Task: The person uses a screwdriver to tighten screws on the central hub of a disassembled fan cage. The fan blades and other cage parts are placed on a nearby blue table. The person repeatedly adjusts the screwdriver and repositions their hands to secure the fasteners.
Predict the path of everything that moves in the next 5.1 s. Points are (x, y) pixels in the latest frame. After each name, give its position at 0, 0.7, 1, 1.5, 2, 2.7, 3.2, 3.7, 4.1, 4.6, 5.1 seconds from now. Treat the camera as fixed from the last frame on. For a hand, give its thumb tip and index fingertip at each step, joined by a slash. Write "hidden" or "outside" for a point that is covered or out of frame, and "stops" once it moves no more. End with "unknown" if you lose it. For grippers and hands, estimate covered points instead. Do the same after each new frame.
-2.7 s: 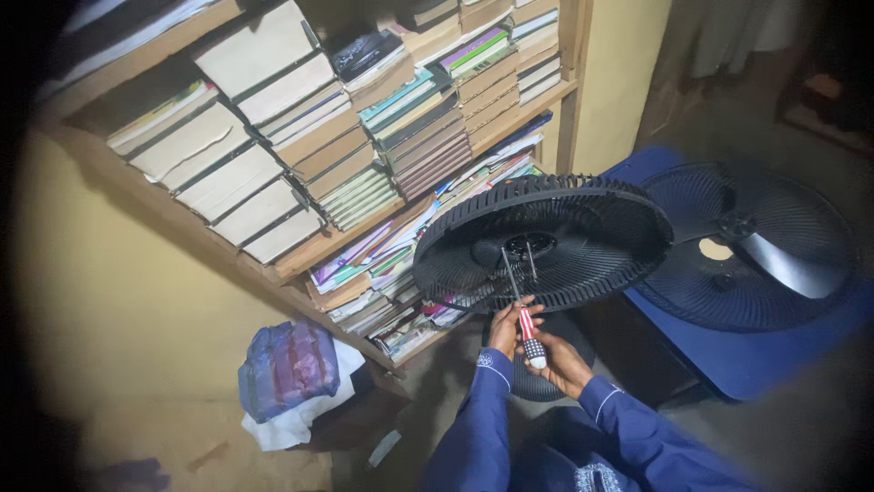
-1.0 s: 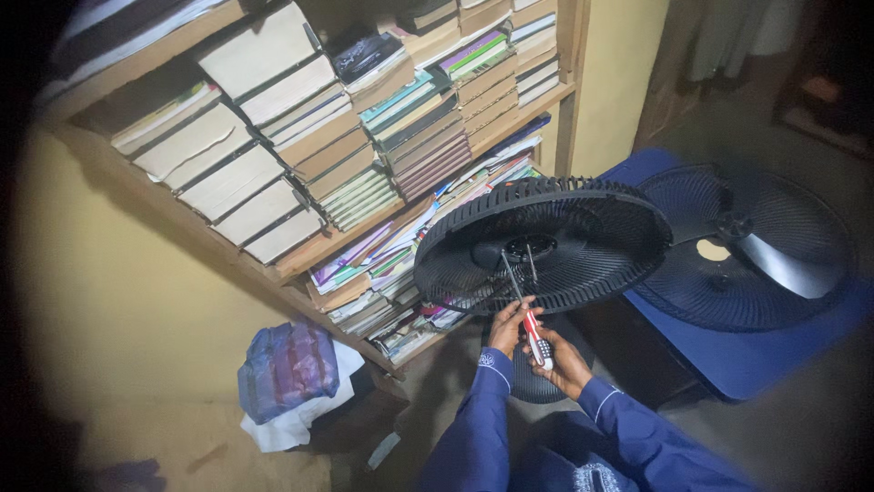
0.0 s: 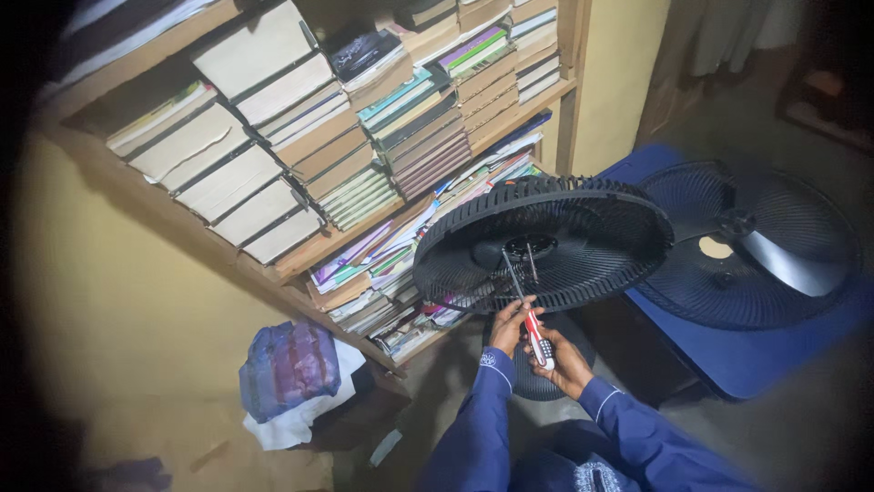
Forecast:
right hand: (543, 327)/(527, 338) (543, 327)/(526, 337) (539, 328)/(526, 331) (530, 330)/(513, 336) (520, 331)/(508, 338) (525, 333)/(514, 337) (526, 335)/(518, 339) (532, 338)/(519, 343) (533, 337)/(522, 342) (532, 334)/(519, 339) (526, 332)/(513, 338)

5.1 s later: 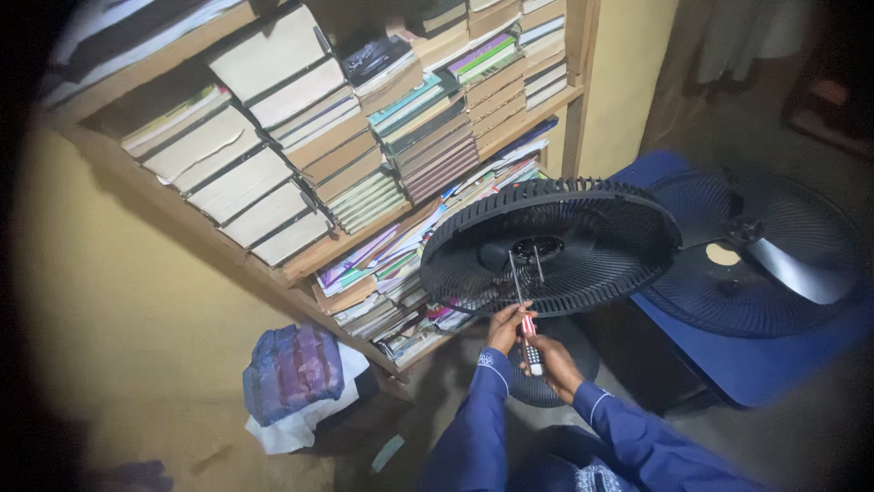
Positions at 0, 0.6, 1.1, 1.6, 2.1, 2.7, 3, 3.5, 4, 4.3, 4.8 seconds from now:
screwdriver with stars-and-stripes handle: (526, 323) (525, 320) (525, 322) (522, 319) (524, 314) (526, 316) (529, 314) (527, 316) (532, 326) (533, 329) (549, 329)
left hand: (523, 306)/(531, 301) (522, 304)/(528, 299) (524, 305)/(531, 299) (520, 306)/(530, 299) (524, 308)/(530, 306) (524, 309)/(533, 306) (522, 308)/(533, 304) (519, 308)/(531, 304) (531, 315)/(537, 309) (536, 319)/(543, 311) (555, 321)/(559, 313)
right hand: (531, 335)/(518, 341) (536, 336)/(519, 339) (539, 334)/(523, 336) (532, 334)/(518, 336) (541, 331)/(520, 333) (540, 331)/(522, 332) (528, 335)/(530, 334) (533, 329)/(525, 332) (542, 341)/(532, 338) (540, 345)/(535, 344) (557, 346)/(549, 347)

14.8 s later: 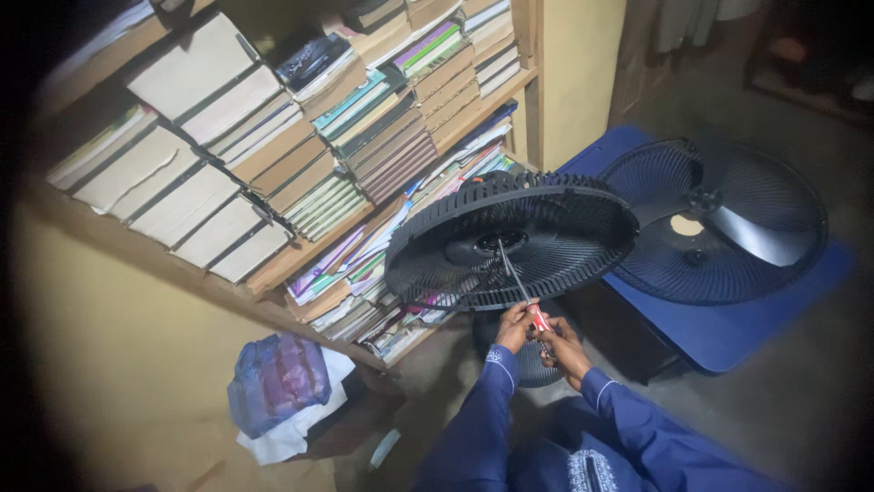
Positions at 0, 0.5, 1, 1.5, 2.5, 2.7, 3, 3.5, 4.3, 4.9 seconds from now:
left hand: (536, 305)/(539, 297) (536, 304)/(539, 296) (533, 299)/(537, 291) (537, 302)/(539, 293) (501, 268)/(498, 257) (501, 266)/(500, 253) (503, 266)/(504, 253) (506, 268)/(503, 252) (512, 267)/(498, 250) (509, 265)/(494, 246)

